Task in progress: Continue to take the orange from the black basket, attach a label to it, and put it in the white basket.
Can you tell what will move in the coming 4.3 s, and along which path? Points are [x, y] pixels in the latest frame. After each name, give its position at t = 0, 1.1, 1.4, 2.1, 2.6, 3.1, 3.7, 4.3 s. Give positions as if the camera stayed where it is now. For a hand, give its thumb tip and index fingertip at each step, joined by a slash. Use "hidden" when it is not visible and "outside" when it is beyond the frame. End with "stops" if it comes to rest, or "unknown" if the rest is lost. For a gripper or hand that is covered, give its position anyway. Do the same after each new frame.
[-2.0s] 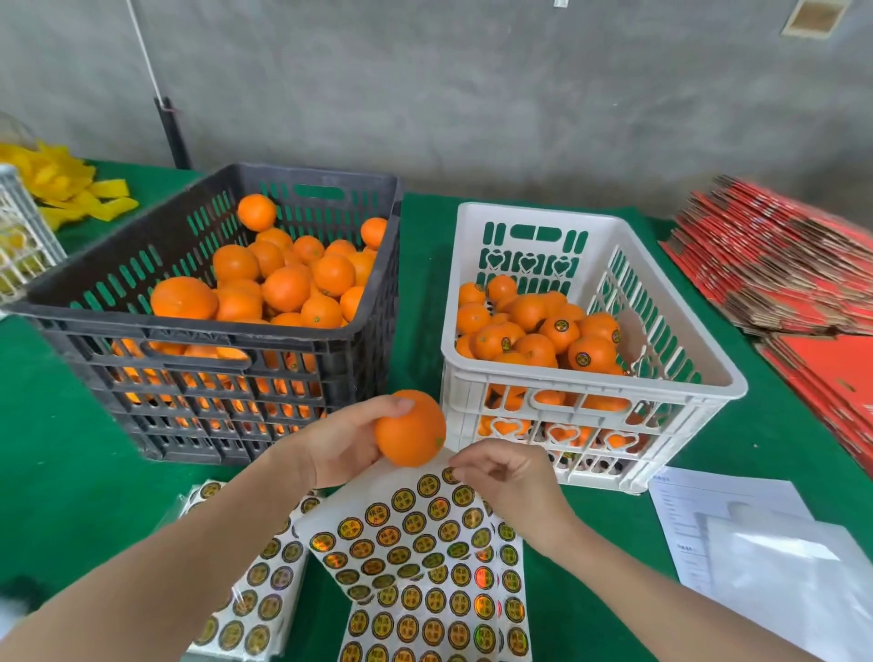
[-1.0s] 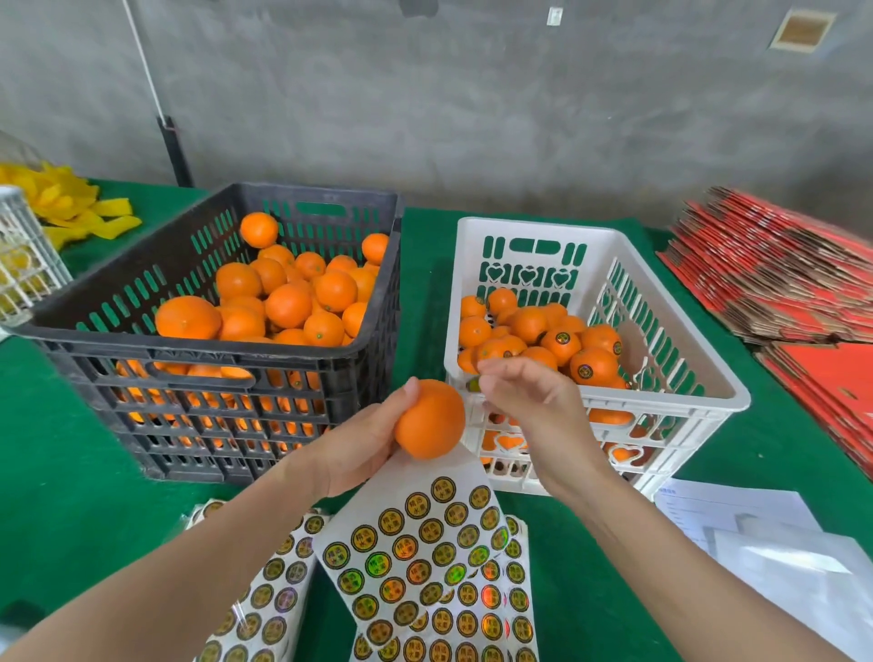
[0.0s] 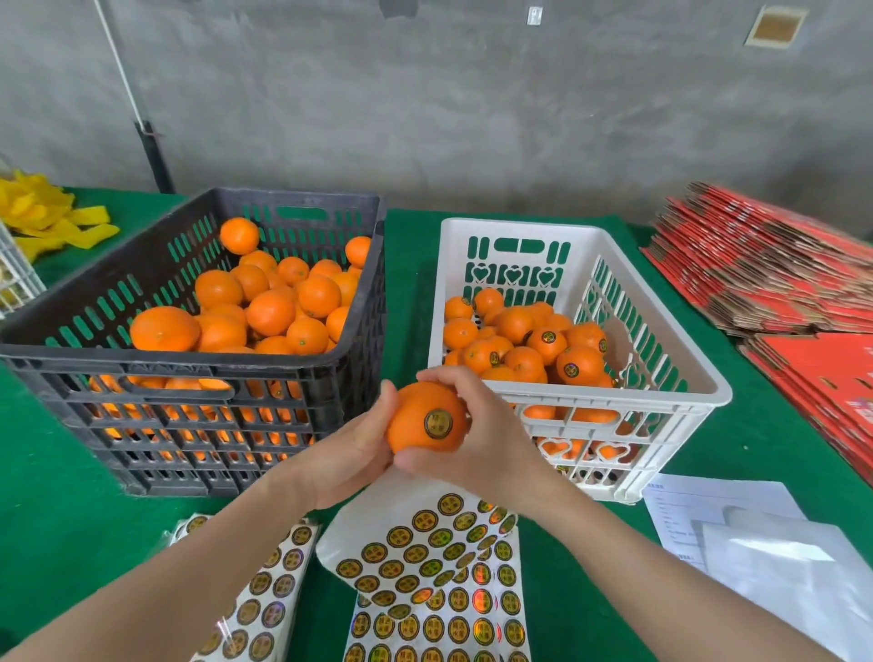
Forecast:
orange: [427, 420] [556, 369] stops
orange: hidden hidden hidden hidden hidden hidden [256, 310] [357, 286]
white sheet of round stickers: [409, 543] [425, 550] [400, 522] [387, 526] [394, 593] [398, 549] stops
round holographic sticker: [438, 423] [552, 358] stops
round holographic sticker: hidden hidden hidden [443, 504] [430, 446] [309, 276] [319, 273] [388, 289]
left hand: [402, 373]/[453, 417] [459, 442]/[470, 457] [446, 460]/[451, 471] [448, 456]/[441, 477] [444, 521]/[421, 517] [291, 303]/[316, 295] [255, 309]/[273, 302] [340, 246]/[386, 274]
right hand: [387, 462]/[408, 371] [461, 462]/[458, 452] [450, 481]/[448, 474] [435, 493]/[441, 492] [433, 441]/[433, 448] [331, 307]/[315, 283] [327, 285]/[323, 277] [395, 284]/[389, 292]

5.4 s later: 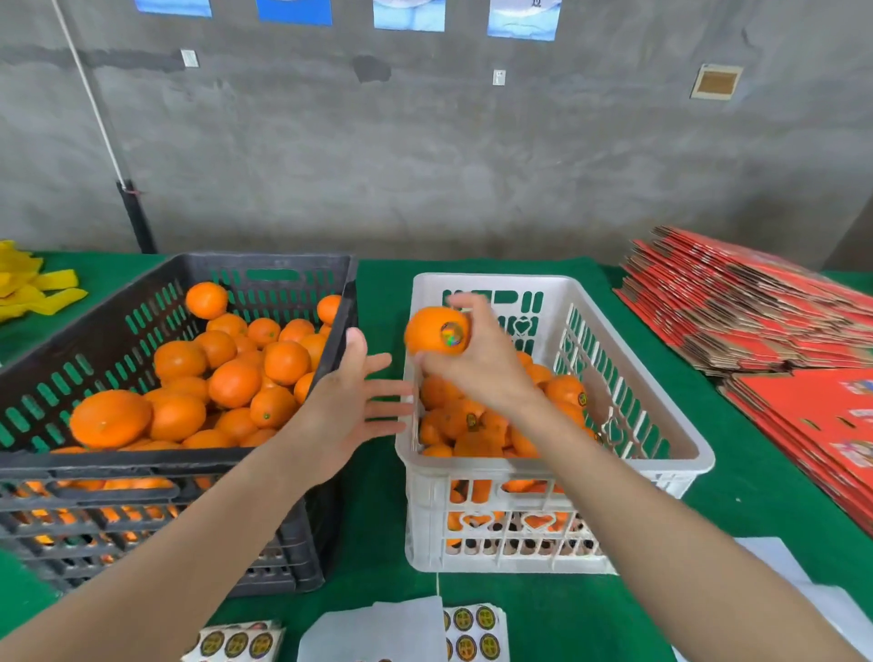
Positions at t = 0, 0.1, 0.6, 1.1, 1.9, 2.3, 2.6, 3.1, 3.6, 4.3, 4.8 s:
orange: [438, 334] [465, 329] [439, 386] [454, 380] stops
orange: [112, 418] [112, 418] [112, 418] [112, 418] [112, 418] [112, 418] [112, 418] [104, 426] [135, 374] [300, 397] [373, 417]
white sheet of round stickers: [375, 637] [375, 637] [375, 637] [375, 637] [370, 661] outside [373, 656] stops
round holographic sticker: [452, 334] [477, 323] [442, 381] stops
round holographic sticker: hidden hidden hidden hidden [386, 628] [378, 639] [306, 528] [177, 332] [214, 351] [334, 409] [390, 426]
left hand: [361, 331]/[406, 360] [367, 328]/[407, 359] [388, 357]/[424, 383] [360, 612]/[366, 569] [380, 610]/[383, 611] [378, 598]/[367, 609] [387, 551]/[387, 537] [138, 406]/[128, 367] [167, 390]/[160, 361] [302, 356]/[339, 341] [377, 384]/[394, 381]
right hand: [413, 354]/[439, 302] [450, 342]/[471, 306] [458, 390]/[437, 367] [410, 582]/[402, 571] [395, 633]/[392, 609] [388, 640]/[385, 649] [340, 489]/[330, 479] [205, 363]/[185, 328] [220, 365]/[215, 352] [334, 399]/[333, 408] [385, 420]/[394, 421]

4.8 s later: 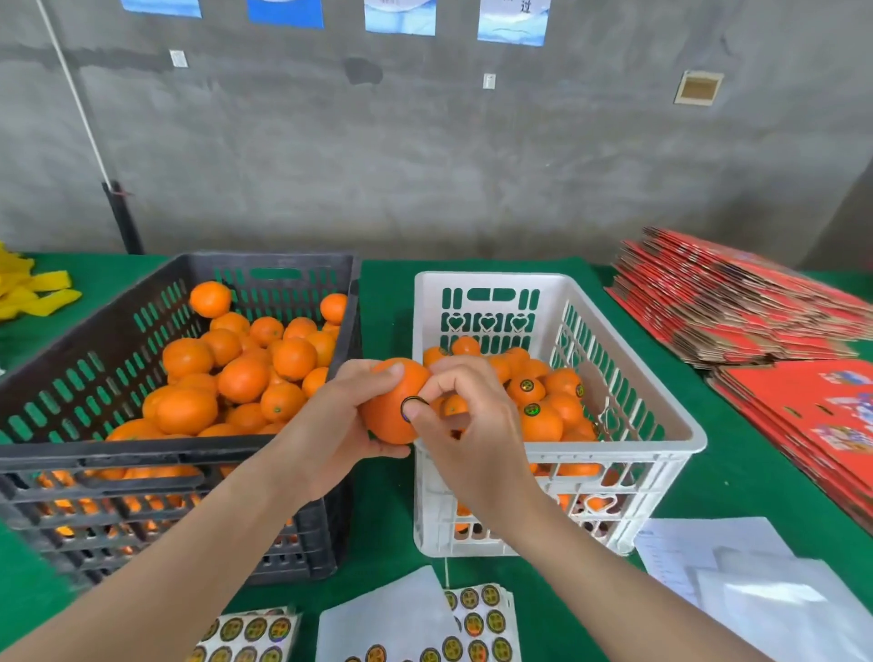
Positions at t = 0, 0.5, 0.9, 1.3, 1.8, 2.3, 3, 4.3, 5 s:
orange: [396, 400] [457, 371] [495, 375] stops
orange: [184, 410] [184, 410] [184, 410] [184, 410] [184, 410] [184, 410] [184, 410] [213, 351] [405, 422]
white sheet of round stickers: [389, 625] [389, 625] [389, 625] outside [382, 625] [374, 644] outside [395, 631] [395, 631]
round holographic sticker: [412, 408] [472, 382] [494, 367] hidden hidden hidden hidden hidden hidden
round holographic sticker: hidden hidden hidden hidden [390, 604] [385, 618] hidden [295, 335] [463, 343]
left hand: [400, 369]/[410, 369] [443, 345]/[458, 356] [381, 378]/[408, 388] [380, 630]/[368, 568] [371, 602]/[376, 590] [380, 590]/[387, 592] [384, 598]/[387, 601] [235, 328]/[231, 341] [392, 388]/[438, 403]
right hand: [407, 403]/[415, 403] [428, 391]/[442, 339] [489, 389]/[486, 354] [434, 424]/[423, 424] [390, 601]/[383, 592] [375, 606]/[388, 607] [405, 619]/[405, 634] [304, 372]/[294, 342] [423, 421]/[460, 351]

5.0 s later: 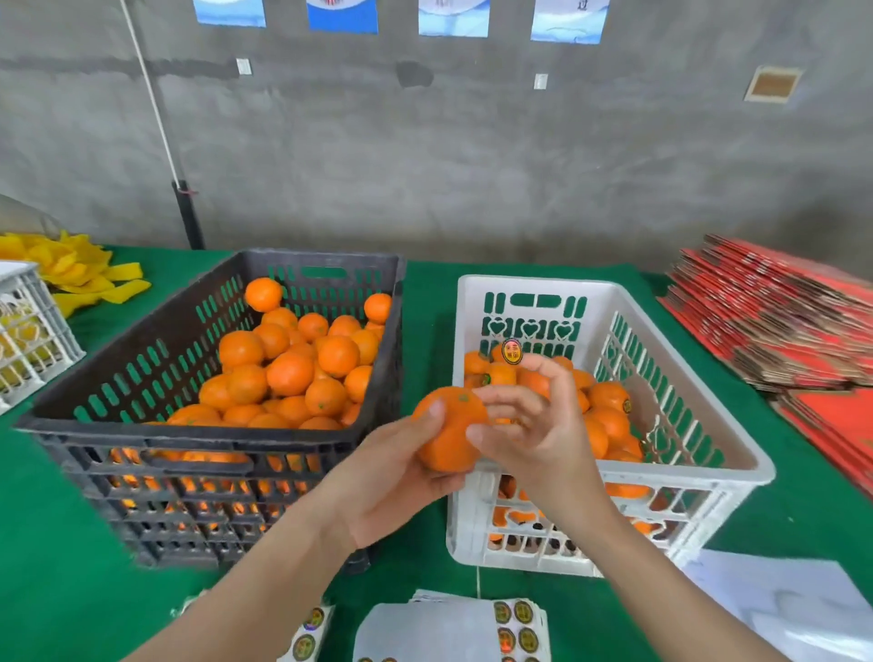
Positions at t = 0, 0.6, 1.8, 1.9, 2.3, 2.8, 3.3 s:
orange: [449, 429] [484, 462] [571, 350] [567, 358] [590, 380] [619, 409] [619, 409]
white sheet of round stickers: [426, 635] [426, 635] [426, 635] [426, 635] [426, 635] [426, 635] [432, 658]
round holographic sticker: [511, 352] [495, 461] hidden hidden hidden hidden hidden
left hand: [437, 393]/[481, 411] [460, 417]/[501, 439] [508, 374]/[517, 375] [510, 384]/[523, 381] [503, 397]/[515, 384] [395, 543]/[422, 529] [395, 601]/[390, 599]
right hand: [468, 429]/[508, 359] [494, 448]/[501, 463] [555, 358]/[572, 327] [562, 362]/[566, 341] [545, 364]/[557, 357] [412, 584]/[428, 587] [422, 567]/[423, 541]

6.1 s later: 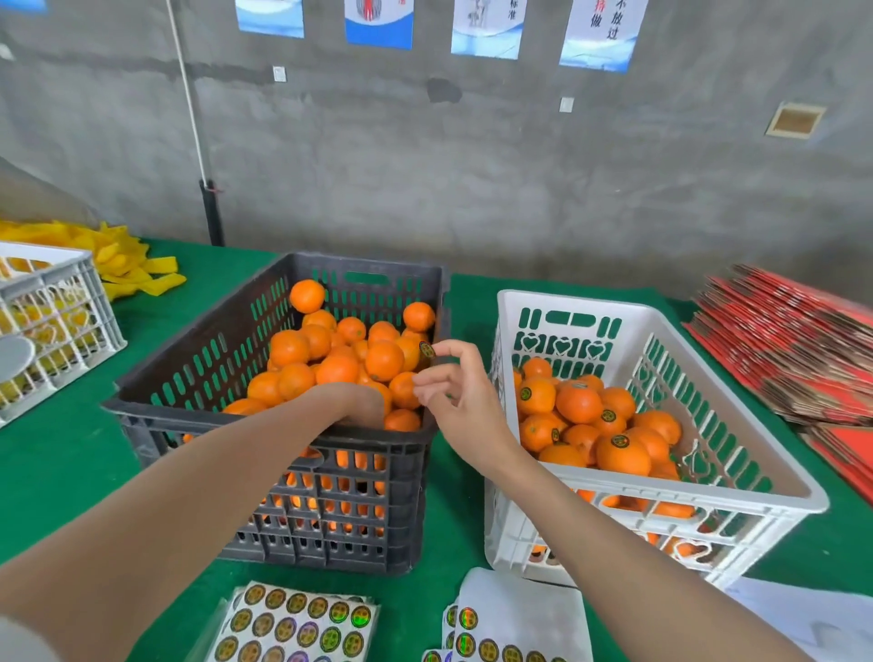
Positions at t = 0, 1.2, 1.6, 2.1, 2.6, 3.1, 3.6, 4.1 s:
orange: [372, 399] [531, 404] [532, 407] [537, 414] [542, 414] [565, 377] [598, 377] [617, 376]
round holographic sticker: [427, 351] [570, 395] [593, 393] [566, 417] [553, 413] [561, 386] [593, 367] hidden
left hand: [378, 435]/[364, 435] [555, 402]/[538, 355] [508, 357]/[542, 387] [508, 368]/[562, 391] [533, 384]/[560, 390] [543, 342]/[570, 364] [559, 390]/[568, 384] [528, 350]/[535, 347]
right hand: [428, 385]/[429, 351] [571, 386]/[569, 399] [600, 387]/[579, 395] [564, 406]/[572, 413] [549, 407]/[558, 406] [532, 408]/[551, 336] [582, 385]/[595, 356] [537, 316]/[539, 299]

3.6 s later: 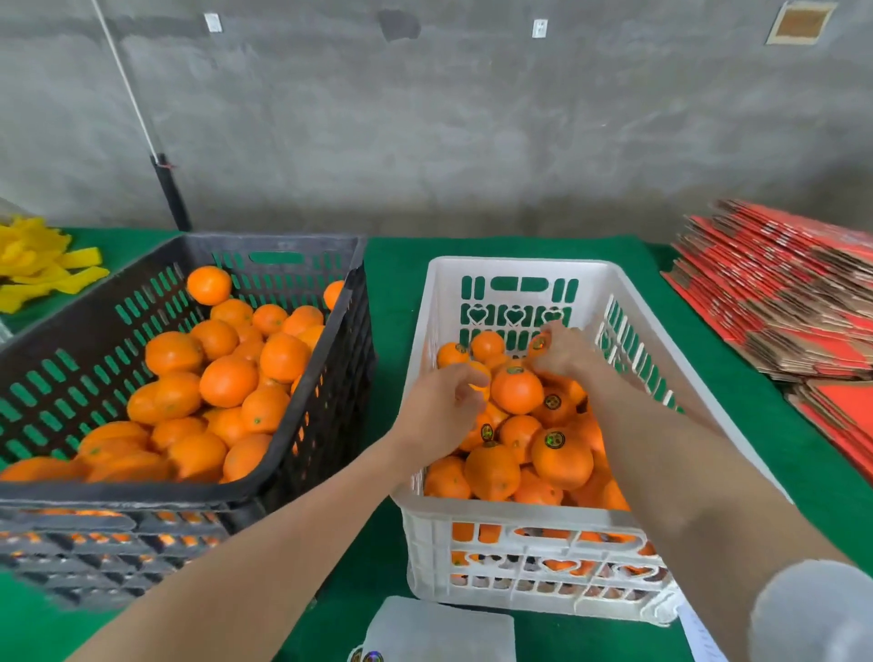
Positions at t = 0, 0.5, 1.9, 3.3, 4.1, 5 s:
orange: [546, 355] [569, 352] stops
orange: hidden hidden [336, 577] [357, 628] [347, 637] [360, 619]
white sheet of round stickers: [439, 635] [439, 635] outside outside outside outside
round holographic sticker: hidden hidden outside outside [412, 654] [353, 658]
left hand: [472, 387]/[487, 377] [418, 345]/[428, 339] [359, 588]/[360, 570] [367, 593]/[383, 629] outside/[366, 600] [346, 558]/[372, 630]
right hand: [527, 365]/[544, 328] [445, 295]/[449, 272] [394, 633]/[389, 562] outside [423, 635]/[416, 653] [364, 624]/[367, 633]

